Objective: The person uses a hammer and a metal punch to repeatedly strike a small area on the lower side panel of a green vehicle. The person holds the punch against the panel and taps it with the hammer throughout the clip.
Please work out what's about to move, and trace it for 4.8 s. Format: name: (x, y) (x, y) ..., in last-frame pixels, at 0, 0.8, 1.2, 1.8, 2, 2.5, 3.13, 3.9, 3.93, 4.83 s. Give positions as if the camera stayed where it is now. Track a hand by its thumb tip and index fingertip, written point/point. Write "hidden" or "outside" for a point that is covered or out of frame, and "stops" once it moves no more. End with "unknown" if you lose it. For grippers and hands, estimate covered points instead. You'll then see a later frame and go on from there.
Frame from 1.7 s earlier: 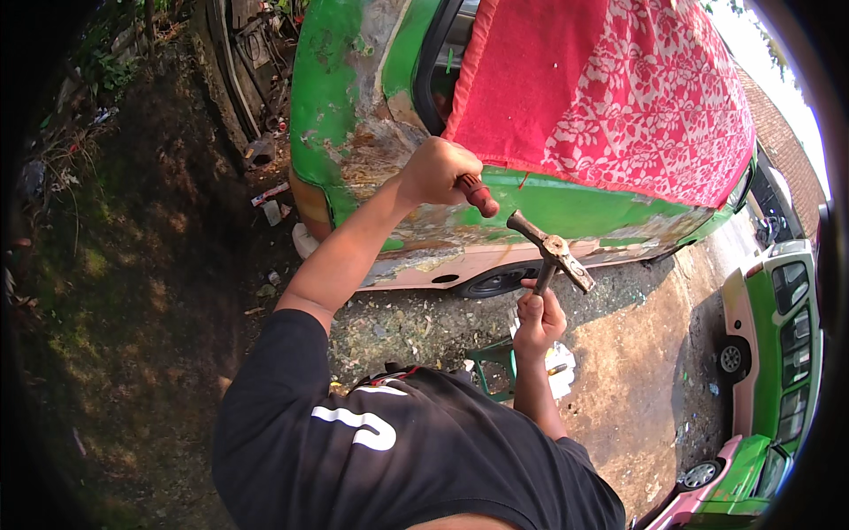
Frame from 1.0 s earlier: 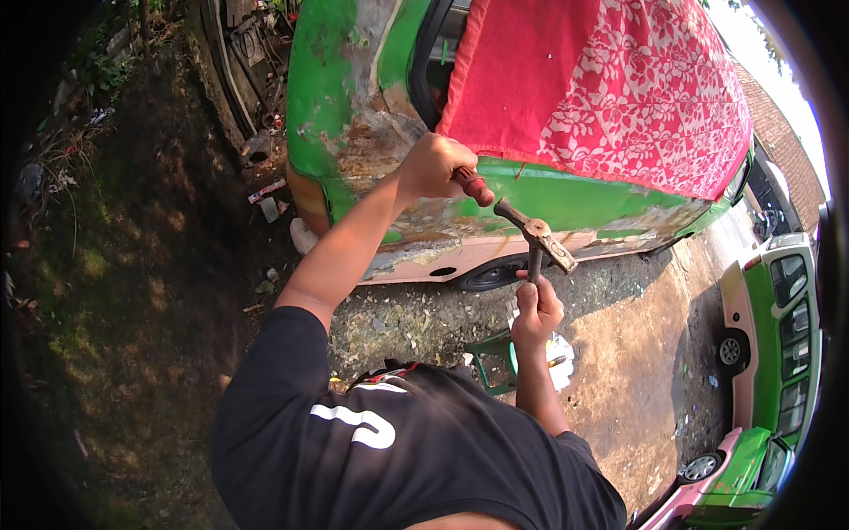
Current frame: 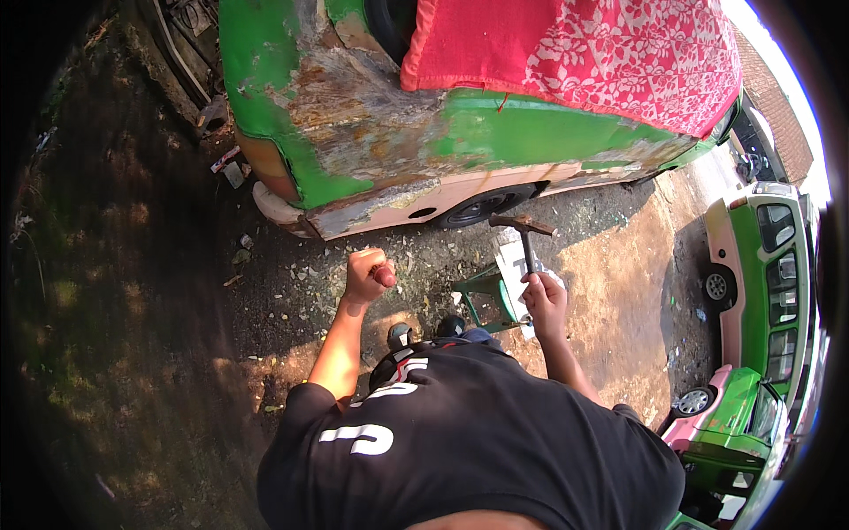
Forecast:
metal hammer: (527, 246) (556, 249) (563, 248) (553, 235) (537, 230) (524, 232) (492, 223) (465, 221) (463, 222) (495, 232)
red-handled metal punch: (379, 273) (421, 261) (420, 274) (419, 236) (420, 226) (427, 218) (437, 215) (435, 207) (433, 207) (423, 220)
left hand: (395, 266)/(377, 272) (442, 250)/(424, 242) (437, 262)/(431, 260) (431, 234)/(430, 230) (431, 220)/(430, 217) (434, 214)/(434, 209) (440, 212)/(442, 204) (437, 207)/(437, 199) (436, 207)/(436, 200) (428, 215)/(427, 207)
right hand: (532, 275)/(523, 282) (561, 272)/(556, 272) (562, 280)/(559, 274) (560, 267)/(554, 258) (547, 264)/(541, 254) (536, 264)/(529, 256) (510, 252)/(506, 245) (498, 246)/(492, 225) (496, 245)/(488, 226) (512, 255)/(511, 249)

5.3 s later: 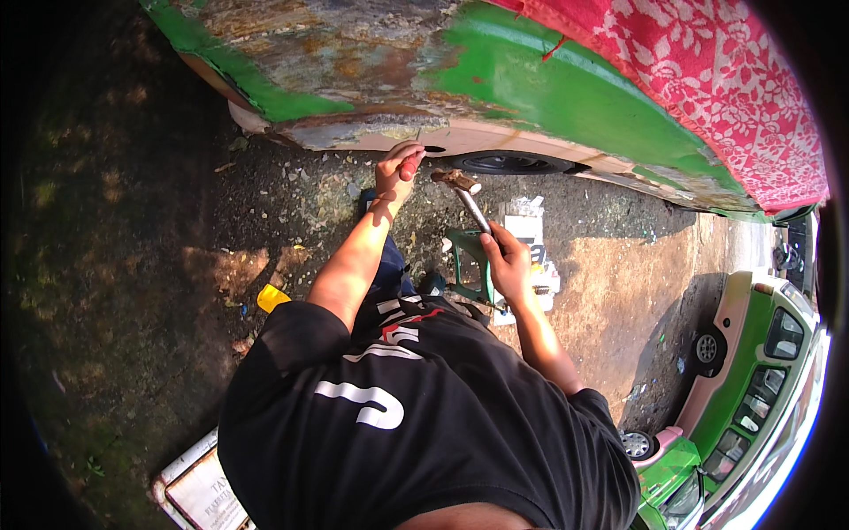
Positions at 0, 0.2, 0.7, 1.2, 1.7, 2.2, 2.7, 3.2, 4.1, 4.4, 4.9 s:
metal hammer: (468, 201) (457, 195) (427, 186) (438, 172) (485, 170) (494, 178) (499, 186) (497, 191) (454, 216) (457, 205) (432, 197)
red-handled metal punch: (411, 162) (410, 160) (406, 152) (416, 142) (420, 134) (402, 157) (401, 157) (413, 163) (417, 163) (414, 157) (419, 154)
left hand: (423, 154)/(421, 146) (422, 153)/(420, 144) (422, 143)/(420, 136) (423, 138)/(427, 130) (425, 133)/(425, 130) (421, 153)/(416, 142) (415, 149)/(410, 141) (423, 157)/(422, 148) (420, 162)/(429, 148) (424, 153)/(427, 143) (426, 152)/(429, 145)
right hand: (483, 236)/(488, 224) (471, 230)/(477, 213) (458, 220)/(461, 201) (464, 207)/(467, 188) (481, 201)/(486, 184) (497, 218)/(502, 206) (505, 224)/(510, 213) (503, 230)/(509, 221) (474, 247)/(475, 237) (472, 234)/(474, 225) (455, 232)/(461, 226)

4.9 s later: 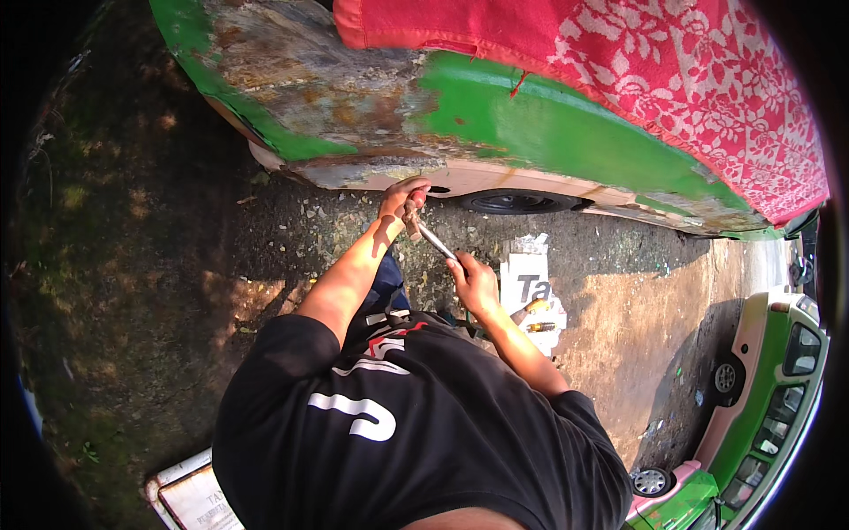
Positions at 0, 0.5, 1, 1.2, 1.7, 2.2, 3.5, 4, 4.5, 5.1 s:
metal hammer: (427, 233) (435, 233) (466, 214) (435, 219) (461, 211) (470, 179) (510, 259) (509, 280) (498, 251) (489, 222)
red-handled metal punch: (418, 193) (418, 188) (415, 186) (421, 178) (418, 174) (416, 167) (395, 215) (398, 251) (428, 216) (429, 213)
left hand: (424, 192)/(427, 185) (426, 186)/(427, 181) (426, 183)/(429, 177) (422, 179)/(426, 172) (420, 176)/(426, 173) (429, 167)/(428, 166) (413, 217)/(410, 212) (417, 250)/(413, 245) (440, 216)/(436, 211) (433, 219)/(438, 210)
right hand: (449, 266)/(455, 261) (451, 259)/(456, 260) (471, 247)/(471, 249) (458, 250)/(462, 250) (464, 236)/(467, 238) (478, 215)/(480, 231) (514, 292)/(509, 301) (512, 311)/(506, 313) (504, 282)/(499, 287) (499, 255)/(495, 264)

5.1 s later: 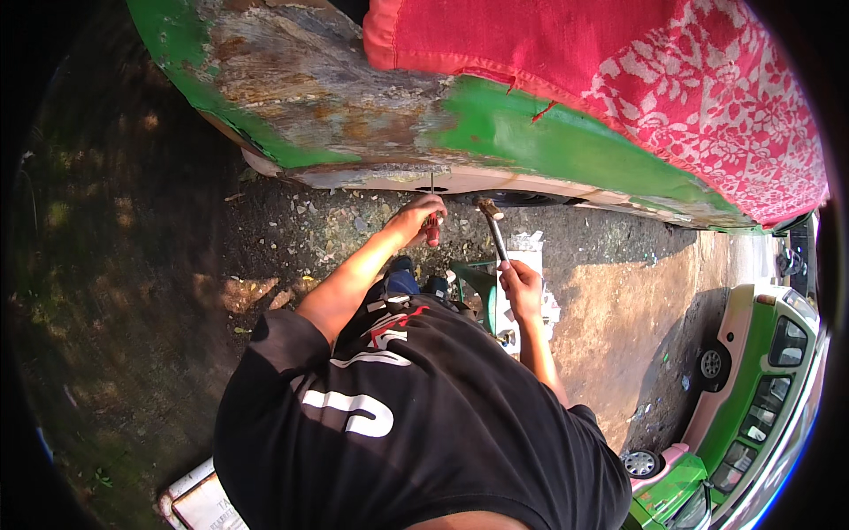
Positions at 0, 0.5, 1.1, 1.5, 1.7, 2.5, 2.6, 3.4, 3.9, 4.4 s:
metal hammer: (495, 231) (508, 233) (508, 238) (512, 240) (512, 242) (465, 257) (463, 249) (478, 232) (478, 204) (517, 209)
red-handled metal punch: (434, 219) (431, 215) (433, 219) (433, 214) (435, 214) (434, 200) (437, 198) (435, 187) (412, 187) (424, 213)
left hand: (438, 224)/(443, 215) (441, 218)/(447, 211) (438, 226)/(446, 213) (437, 219)/(447, 209) (435, 218)/(447, 209) (439, 204)/(448, 199) (437, 203)/(446, 198) (439, 190)/(445, 187) (421, 185)/(426, 183) (432, 205)/(438, 202)
right hand: (505, 264)/(500, 271) (519, 263)/(513, 271) (522, 268)/(517, 278) (524, 270)/(520, 279) (524, 273)/(519, 280) (487, 278)/(493, 271) (487, 270)/(493, 264) (486, 253)/(491, 255) (498, 238)/(498, 241) (524, 243)/(519, 252)

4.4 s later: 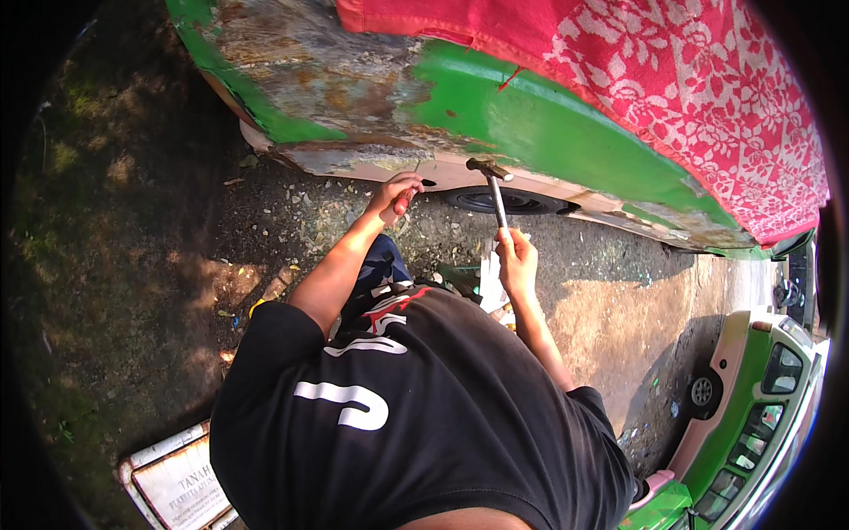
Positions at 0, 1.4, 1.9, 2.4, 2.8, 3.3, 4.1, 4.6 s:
metal hammer: (496, 195) (439, 228) (439, 227) (473, 213) (477, 215) (475, 214) (430, 236) (439, 221)
red-handled metal punch: (405, 197) (414, 182) (412, 178) (407, 197) (410, 196) (410, 199) (412, 190) (417, 181)
right hand: (501, 230)/(496, 240) (461, 250)/(467, 246) (457, 250)/(465, 252) (481, 244)/(485, 248) (487, 248)/(490, 257) (484, 245)/(485, 253) (450, 260)/(457, 260) (459, 250)/(463, 252)

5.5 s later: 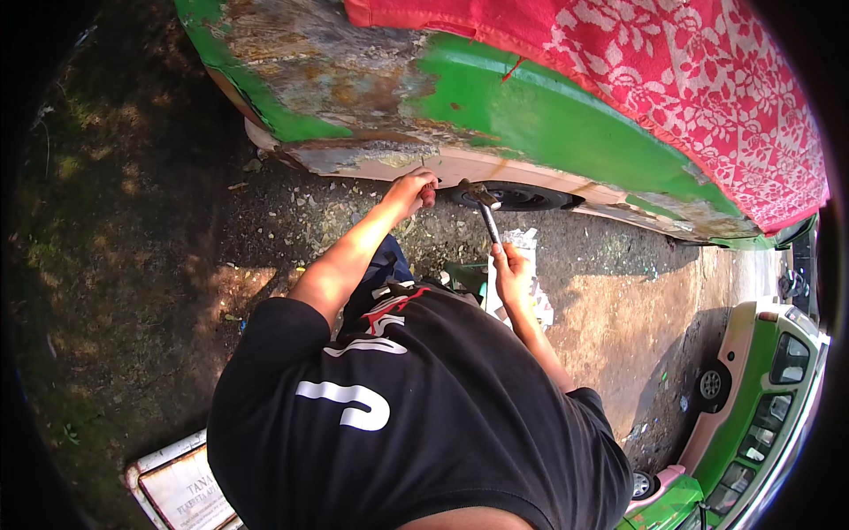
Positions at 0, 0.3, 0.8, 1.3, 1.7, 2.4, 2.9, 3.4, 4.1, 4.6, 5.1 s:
metal hammer: (487, 215) (494, 211) (498, 216) (529, 214) (482, 212) (515, 221) (530, 219) (516, 208) (537, 214) (525, 210) (514, 206)
red-handled metal punch: (427, 191) (436, 182) (449, 183) (462, 169) (467, 170) (464, 180) (472, 175) (472, 170) (443, 191) (420, 195) (414, 194)
left hand: (432, 187)/(435, 184) (437, 181)/(441, 178) (443, 181)/(449, 181) (450, 171)/(468, 167) (453, 176)/(470, 174) (446, 181)/(456, 174) (449, 173)/(457, 170) (461, 163)/(456, 169) (439, 192)/(441, 184) (425, 202)/(428, 190) (419, 189)/(423, 184)
right hand: (494, 245)/(494, 253) (500, 242)/(499, 251) (502, 246)/(499, 255) (519, 241)/(505, 253) (492, 239)/(493, 254) (512, 252)/(506, 267) (523, 249)/(513, 260) (514, 234)/(502, 251) (533, 239)/(522, 256) (525, 237)/(519, 258) (519, 231)/(516, 254)

